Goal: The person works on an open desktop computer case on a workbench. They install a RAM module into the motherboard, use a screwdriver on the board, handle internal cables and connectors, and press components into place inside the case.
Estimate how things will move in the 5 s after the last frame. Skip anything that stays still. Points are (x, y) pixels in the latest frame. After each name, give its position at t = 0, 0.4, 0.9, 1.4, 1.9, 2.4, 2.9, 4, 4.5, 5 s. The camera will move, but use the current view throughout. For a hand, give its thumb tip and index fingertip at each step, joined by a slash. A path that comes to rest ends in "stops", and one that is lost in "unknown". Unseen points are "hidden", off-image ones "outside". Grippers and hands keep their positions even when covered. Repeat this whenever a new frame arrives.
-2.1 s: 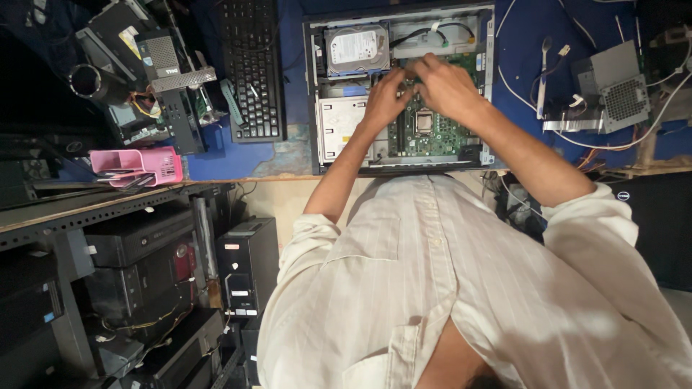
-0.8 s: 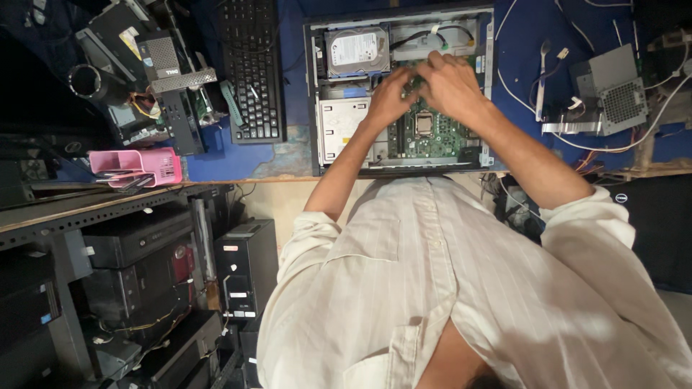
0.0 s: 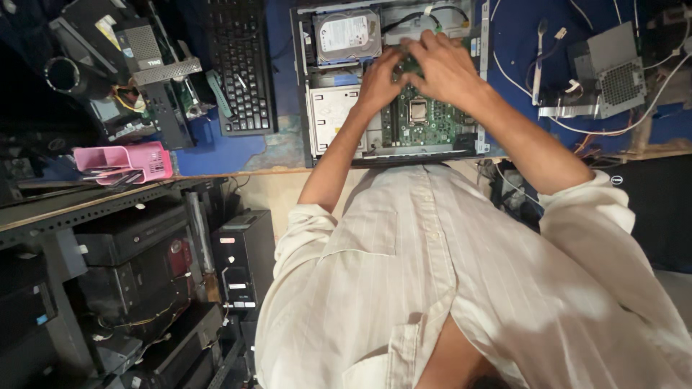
green-handled screwdriver: (408, 65) (410, 64) (408, 67) (418, 69) (496, 43) (527, 78) (519, 91) (457, 52) (401, 97) (412, 116)
left hand: (412, 72)/(409, 49) (415, 73)/(407, 46) (413, 74)/(408, 45) (391, 70)/(402, 40) (406, 76)/(411, 57) (403, 70)/(405, 66) (411, 75)/(408, 63) (401, 65)/(409, 59) (419, 64)/(423, 61) (434, 100)/(439, 89)
right hand: (411, 76)/(411, 53) (412, 76)/(410, 54) (415, 78)/(406, 61) (417, 75)/(412, 62) (470, 36)/(484, 35) (505, 46)/(516, 56) (530, 34)/(528, 46) (454, 61)/(463, 47) (422, 85)/(427, 63) (471, 74)/(468, 70)

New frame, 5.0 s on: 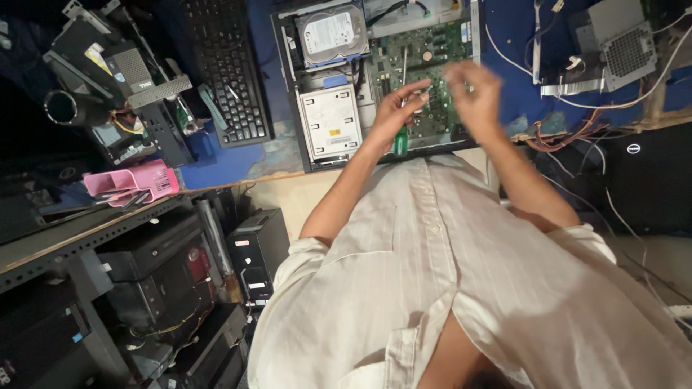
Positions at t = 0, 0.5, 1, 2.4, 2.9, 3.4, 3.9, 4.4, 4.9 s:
green-handled screwdriver: (402, 117) (382, 128) (374, 124) (417, 139) (418, 137) (416, 137) (414, 139) (409, 144) (404, 151)
left hand: (423, 98)/(428, 86) (393, 101)/(399, 93) (374, 97)/(371, 83) (338, 112)/(338, 104) (339, 112)/(339, 104) (338, 113)/(339, 104) (340, 110)/(340, 103) (407, 153)/(408, 134) (405, 158)/(407, 141)
right hand: (457, 69)/(454, 66) (512, 40)/(510, 35) unknown

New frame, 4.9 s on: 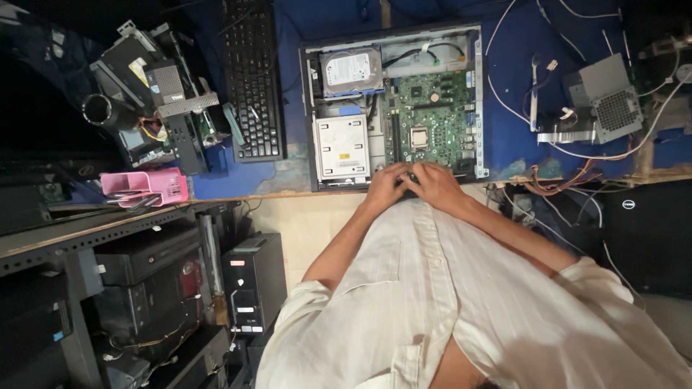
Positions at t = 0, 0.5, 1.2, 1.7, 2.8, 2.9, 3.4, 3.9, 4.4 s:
green-handled screwdriver: (409, 176) (396, 183) (405, 173) (404, 172) (403, 179) (403, 180) (402, 180) (403, 173) (402, 164)
left hand: (408, 183)/(412, 167) (396, 184)/(402, 171) (407, 178)/(406, 164) (409, 179)/(407, 161) (409, 181)/(411, 167) (408, 180)/(410, 165) (409, 182)/(409, 166) (408, 181)/(411, 162) (394, 165)/(398, 146)
right hand: (403, 181)/(417, 175) (392, 193)/(399, 177) (406, 181)/(411, 166) (406, 183)/(409, 166) (414, 188)/(406, 171) (408, 188)/(407, 168) (407, 186)/(404, 172) (411, 184)/(410, 168) (418, 185)/(411, 178)

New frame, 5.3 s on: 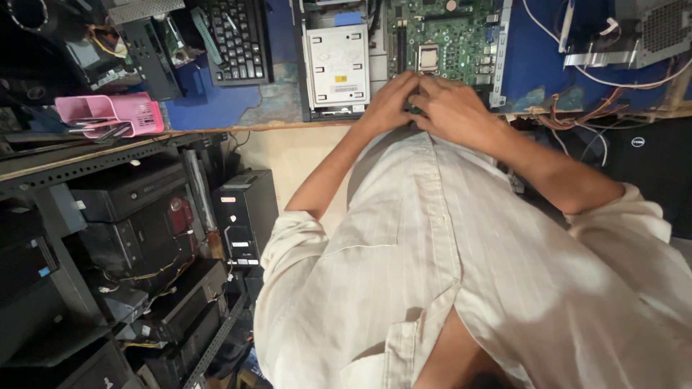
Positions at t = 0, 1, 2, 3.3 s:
green-handled screwdriver: (413, 104) hidden (447, 84) (436, 88)
left hand: (415, 112)/(419, 81) (413, 99)/(421, 85) (401, 83)/(417, 73) (446, 33)/(448, 35)
right hand: (419, 118)/(416, 102) (422, 106)/(413, 94) (439, 92)/(442, 79) (438, 107)/(441, 88)

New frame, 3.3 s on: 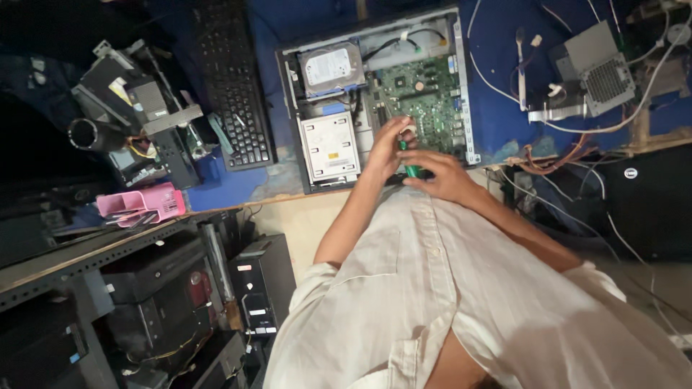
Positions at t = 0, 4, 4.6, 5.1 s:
green-handled screwdriver: (409, 160) (453, 72) hidden hidden
left hand: (409, 118)/(412, 118) (413, 106)/(417, 98) (464, 76)/(460, 70) (465, 69)/(460, 69)
right hand: (412, 176)/(411, 161) (442, 73)/(452, 66) (448, 61)/(448, 45) (449, 45)/(457, 41)

